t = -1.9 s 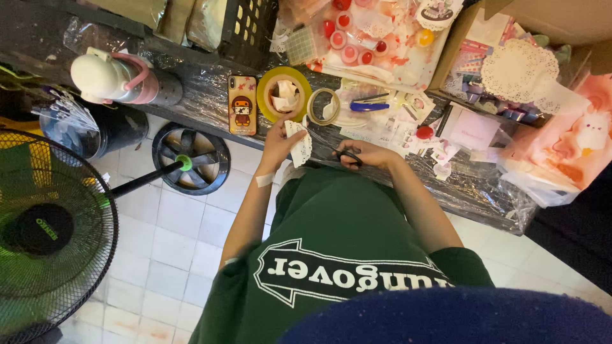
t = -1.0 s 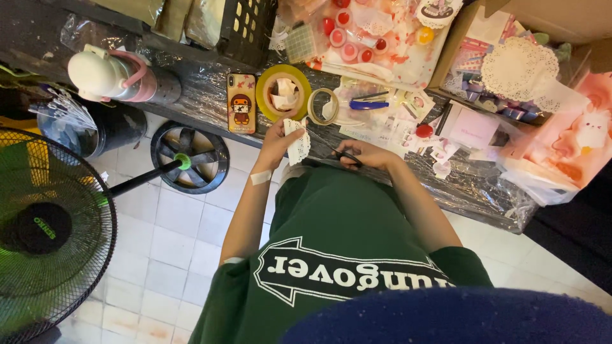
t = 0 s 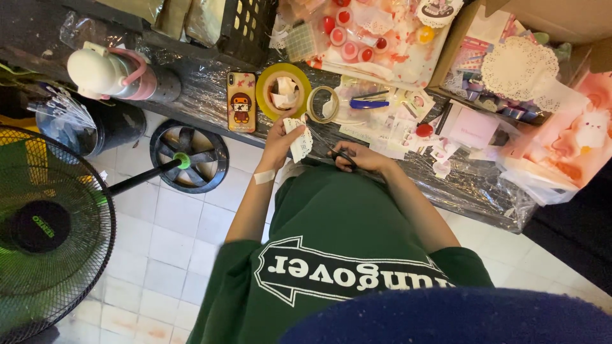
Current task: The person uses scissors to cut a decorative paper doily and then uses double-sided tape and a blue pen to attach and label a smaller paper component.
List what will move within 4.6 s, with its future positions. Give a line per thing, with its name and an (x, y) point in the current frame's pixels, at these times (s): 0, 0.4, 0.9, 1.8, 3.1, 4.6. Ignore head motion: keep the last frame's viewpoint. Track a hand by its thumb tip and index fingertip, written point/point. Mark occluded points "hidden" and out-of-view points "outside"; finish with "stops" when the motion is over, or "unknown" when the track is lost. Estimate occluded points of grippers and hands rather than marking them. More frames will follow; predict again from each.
folded white paper doily: (299, 140) (299, 142) (298, 141) (297, 141) (314, 139) (314, 139)
black-handled scissors: (339, 155) (341, 154) (341, 154) (347, 148) (357, 157) (357, 157)
left hand: (302, 128)/(297, 109) (303, 130)/(298, 110) (303, 130)/(299, 110) (302, 131)/(295, 114) (320, 123)/(322, 119) (318, 124)/(322, 120)
right hand: (335, 159)/(330, 157) (337, 159)/(332, 157) (338, 158)/(334, 156) (346, 158)/(345, 144) (329, 124)/(326, 124) (328, 126)/(325, 127)

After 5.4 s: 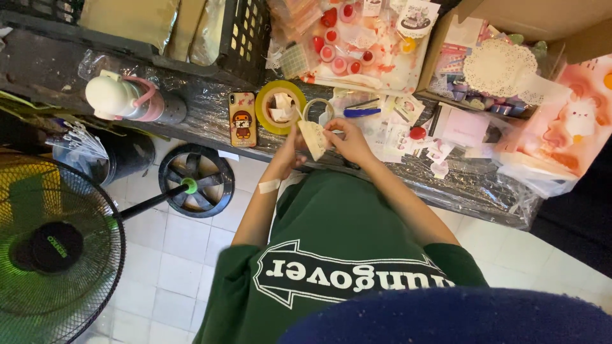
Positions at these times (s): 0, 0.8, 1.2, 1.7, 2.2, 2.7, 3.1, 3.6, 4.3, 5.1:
folded white paper doily: (313, 139) (291, 143) (285, 136) (283, 126) (288, 130) (290, 131) stops
thin double-sided tape roll: (318, 113) (313, 114) (308, 124) (306, 143) (308, 146) (309, 147) stops
left hand: (291, 125)/(311, 133) (290, 138)/(284, 129) (274, 130)/(278, 126) (279, 127)/(280, 122) (285, 129)/(284, 123) (289, 131)/(289, 123) stops
right hand: (326, 133)/(326, 130) (305, 125)/(308, 111) (299, 125)/(298, 120) (297, 131)/(298, 126) stops

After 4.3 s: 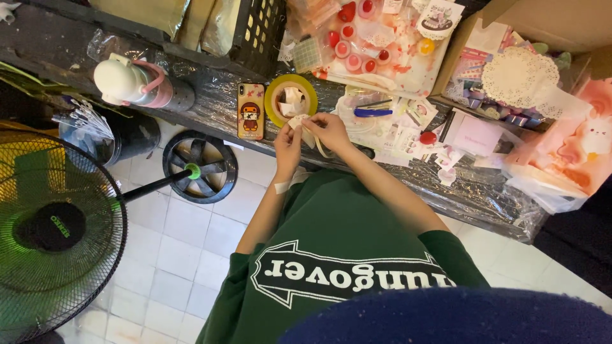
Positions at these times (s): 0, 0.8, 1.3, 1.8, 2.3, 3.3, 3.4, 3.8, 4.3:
black-handled scissors: (364, 151) (364, 151) (364, 151) (364, 151) (364, 151) (364, 151) (364, 151) (351, 148) (362, 132)
left hand: (300, 127)/(302, 119) (297, 125)/(303, 118) (297, 125)/(303, 120) (300, 126)/(305, 120) (301, 125)/(305, 121) (291, 121)/(292, 115) (291, 120)/(292, 115) (291, 118)/(291, 113) (295, 115)/(296, 109)
right hand: (305, 123)/(307, 124) (306, 122)/(309, 125) (307, 123)/(309, 125) (307, 122)/(309, 124) (306, 122)/(314, 126) (352, 158)/(350, 144) (352, 159)/(350, 144) (365, 159)/(365, 145) (377, 144)/(375, 123)

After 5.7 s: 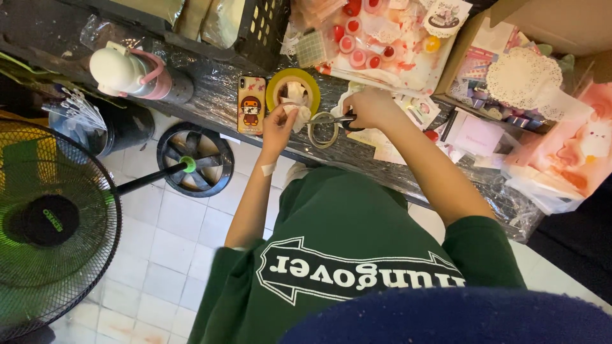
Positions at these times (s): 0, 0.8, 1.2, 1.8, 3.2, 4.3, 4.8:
folded white paper doily: (298, 116) (300, 118) (289, 116) (298, 118) (317, 125) (348, 117) (346, 120)
black-handled scissors: (342, 119) (343, 121) (349, 130) (349, 135) hidden (359, 134) (359, 134)
left hand: (296, 111)/(297, 106) (298, 114)/(299, 107) (280, 109)/(279, 102) (287, 111)/(288, 104) (307, 109)/(310, 105) (335, 116)/(335, 116) (340, 124)/(341, 120)
right hand: (350, 134)/(349, 113) (351, 135)/(350, 116) (359, 145)/(354, 127) (345, 135)/(348, 127) (327, 126)/(324, 112) (363, 113)/(375, 100) (350, 120)/(354, 115)

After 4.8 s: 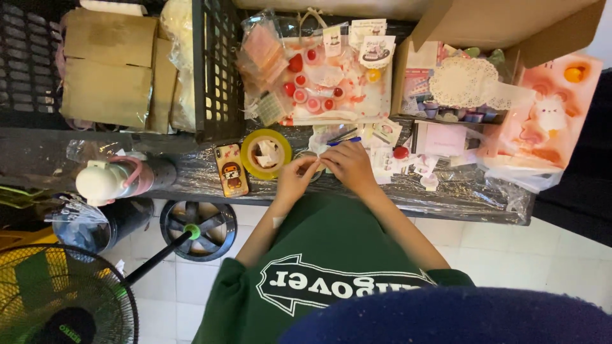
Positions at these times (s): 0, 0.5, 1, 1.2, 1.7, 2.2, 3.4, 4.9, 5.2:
folded white paper doily: (320, 161) (321, 167) (321, 168) (322, 169) (322, 170) (324, 159) (263, 148) (303, 137) (304, 138)
left hand: (317, 164)/(317, 160) (317, 165)/(317, 160) (315, 164)/(315, 159) (317, 164)/(317, 160) (316, 167)/(316, 162) (309, 162)/(309, 159) (246, 157)/(243, 155) (302, 156)/(296, 149) (302, 156)/(296, 148)
right hand: (323, 161)/(325, 156) (324, 161)/(325, 158) (322, 163)/(322, 157) (323, 162)/(323, 156) (324, 163)/(324, 159) (343, 141)/(341, 142) (266, 95)/(265, 90) (311, 151)/(309, 147) (311, 149)/(310, 147)

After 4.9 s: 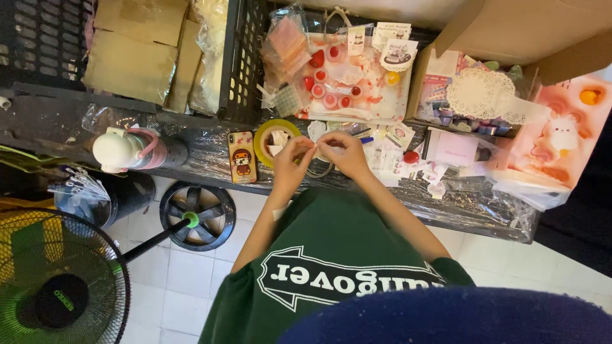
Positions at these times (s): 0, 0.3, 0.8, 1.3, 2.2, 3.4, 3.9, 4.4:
left hand: (313, 150)/(309, 142) (314, 150)/(308, 141) (315, 150)/(305, 139) (313, 151)/(300, 135) (306, 148)/(297, 138) (311, 150)/(300, 137) stops

